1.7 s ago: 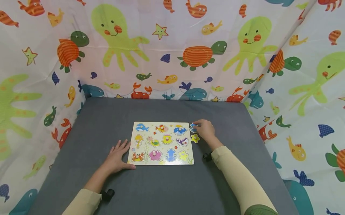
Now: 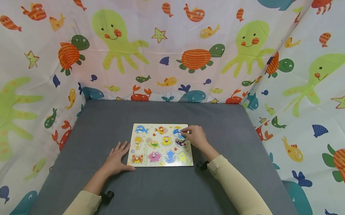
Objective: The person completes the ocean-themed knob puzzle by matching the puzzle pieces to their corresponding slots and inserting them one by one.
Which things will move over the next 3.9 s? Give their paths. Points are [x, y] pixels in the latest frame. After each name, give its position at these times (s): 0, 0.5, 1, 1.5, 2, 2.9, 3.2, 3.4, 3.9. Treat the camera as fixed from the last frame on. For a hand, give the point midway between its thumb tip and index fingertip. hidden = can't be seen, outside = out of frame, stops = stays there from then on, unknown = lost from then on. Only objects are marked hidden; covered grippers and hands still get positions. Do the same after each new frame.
blue squid puzzle piece: [181, 135] [175, 145] [170, 155] stops
yellow starfish puzzle piece: [194, 140] [194, 140] [194, 140] [194, 140] [194, 140] [193, 140] [192, 138] [189, 141] [182, 151]
right hand: [182, 132] [175, 142] [172, 151] [170, 154] [173, 149] [194, 138] [193, 136] [189, 139] [183, 151]

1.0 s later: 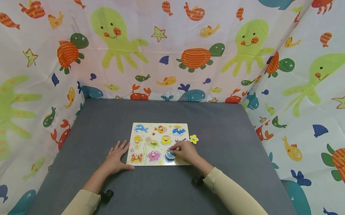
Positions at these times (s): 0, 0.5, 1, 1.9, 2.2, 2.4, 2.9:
yellow starfish puzzle piece: [194, 139] [194, 139] [194, 139] [192, 139] [191, 137] [188, 140] [181, 151]
right hand: [171, 150] [170, 154] [173, 148] [193, 138] [192, 136] [188, 138] [182, 151]

